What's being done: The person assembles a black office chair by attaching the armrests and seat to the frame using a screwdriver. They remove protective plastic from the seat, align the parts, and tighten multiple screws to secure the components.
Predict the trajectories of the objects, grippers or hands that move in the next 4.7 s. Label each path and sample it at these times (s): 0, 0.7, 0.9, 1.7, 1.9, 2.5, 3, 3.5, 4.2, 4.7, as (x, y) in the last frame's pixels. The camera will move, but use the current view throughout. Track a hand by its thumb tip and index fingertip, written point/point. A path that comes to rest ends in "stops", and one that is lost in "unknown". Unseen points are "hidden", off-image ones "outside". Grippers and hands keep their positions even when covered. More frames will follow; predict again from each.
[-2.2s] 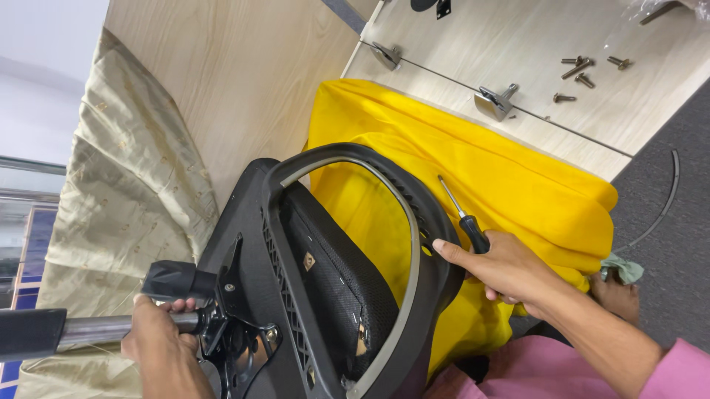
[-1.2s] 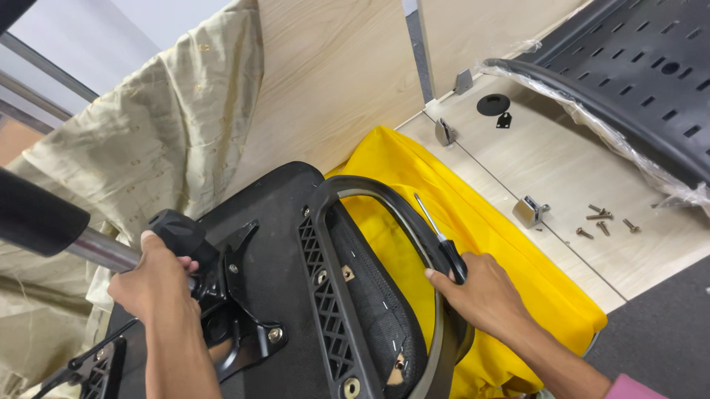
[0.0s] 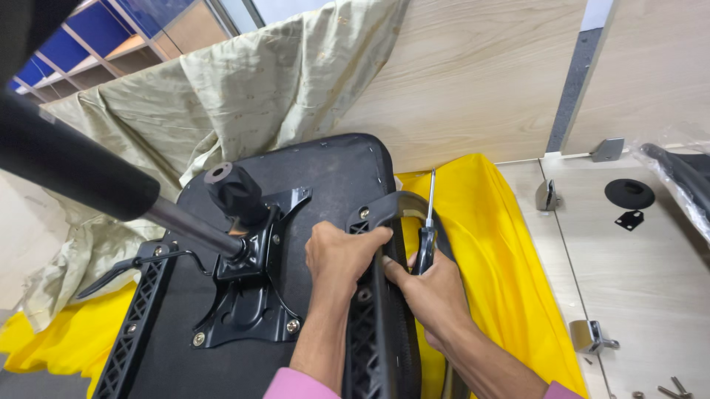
black-handled screwdriver: (427, 233) (421, 223) (425, 244) (395, 218) (388, 219) (371, 162) (323, 150) (277, 133) stops
black office chair seat with base and armrests: (261, 283) (269, 271) (266, 269) (237, 279) (232, 277) (230, 274) (223, 274) (212, 271) (211, 263) (211, 263)
silver screw: (364, 213) (364, 213) (364, 213) (364, 213) (364, 213) (364, 213) (364, 213) (337, 191) stops
left hand: (381, 232)/(352, 249) (378, 221)/(346, 239) (376, 215)/(344, 233) (356, 211)/(324, 223) (352, 210)/(323, 227) (351, 211)/(325, 223) (349, 213)/(320, 208) (343, 209)/(319, 226) (344, 208)/(323, 224) (342, 207)/(324, 220)
right hand: (382, 262)/(403, 271) (394, 244)/(393, 259) (398, 244)/(391, 268) (363, 241)/(366, 253) (363, 241)/(366, 254) (379, 180)/(403, 172) (307, 113)/(351, 78) (247, 103)/(267, 63) (242, 105)/(259, 65) (246, 106)/(257, 72)

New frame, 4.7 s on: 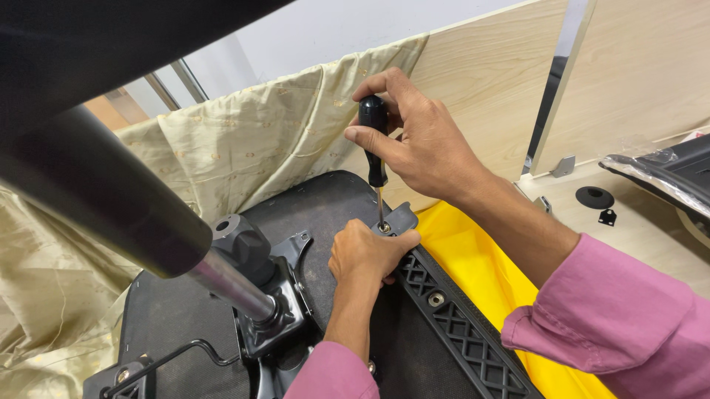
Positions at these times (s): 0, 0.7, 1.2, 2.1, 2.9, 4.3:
black-handled screwdriver: (376, 161) (365, 169) (371, 170) (453, 154) hidden (427, 182)
black office chair seat with base and armrests: (291, 327) (291, 327) (291, 327) (291, 327) (294, 347) (291, 347)
silver screw: (384, 227) (385, 228) (395, 226) (381, 232) hidden (398, 259)
left hand: (416, 236)/(390, 255) (418, 235)/(390, 258) (425, 238)/(390, 257) (415, 229)/(367, 235) (413, 236)/(391, 234) (456, 207)/(417, 222)
right hand: (349, 133)/(360, 100) (348, 146)/(330, 113) (312, 107)/(336, 134) (425, 57)/(433, 98) (434, 282)/(440, 310) (463, 22)/(444, 113)

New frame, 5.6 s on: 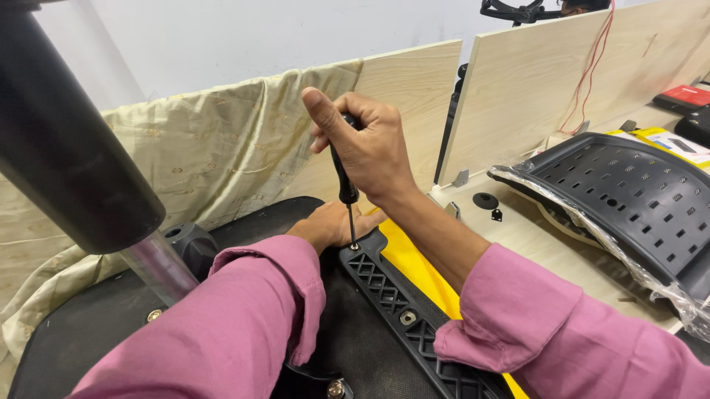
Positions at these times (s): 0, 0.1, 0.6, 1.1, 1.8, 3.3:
left hand: (390, 213)/(360, 229) (390, 215)/(356, 239) (394, 217)/(355, 244) (391, 213)/(358, 231) (398, 220)/(367, 227) (395, 215)/(357, 232)
right hand: (318, 103)/(324, 131) (326, 95)/(327, 110) (342, 132)/(331, 118) (348, 158)/(356, 122) (322, 153)/(310, 116) (333, 150)/(328, 115)

